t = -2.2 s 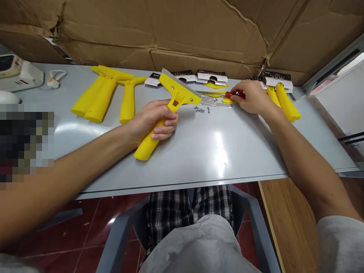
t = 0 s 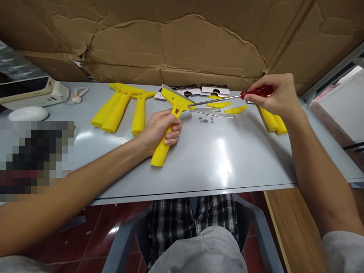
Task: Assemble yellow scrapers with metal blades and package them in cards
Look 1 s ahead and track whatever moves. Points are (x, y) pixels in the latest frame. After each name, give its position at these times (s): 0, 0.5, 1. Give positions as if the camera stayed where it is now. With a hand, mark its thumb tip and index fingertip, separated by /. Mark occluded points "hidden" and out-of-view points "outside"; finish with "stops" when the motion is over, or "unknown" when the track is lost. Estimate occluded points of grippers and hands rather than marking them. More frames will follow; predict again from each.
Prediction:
right hand: (244, 98)/(249, 95) (247, 93)/(257, 91) (256, 98)/(258, 88)

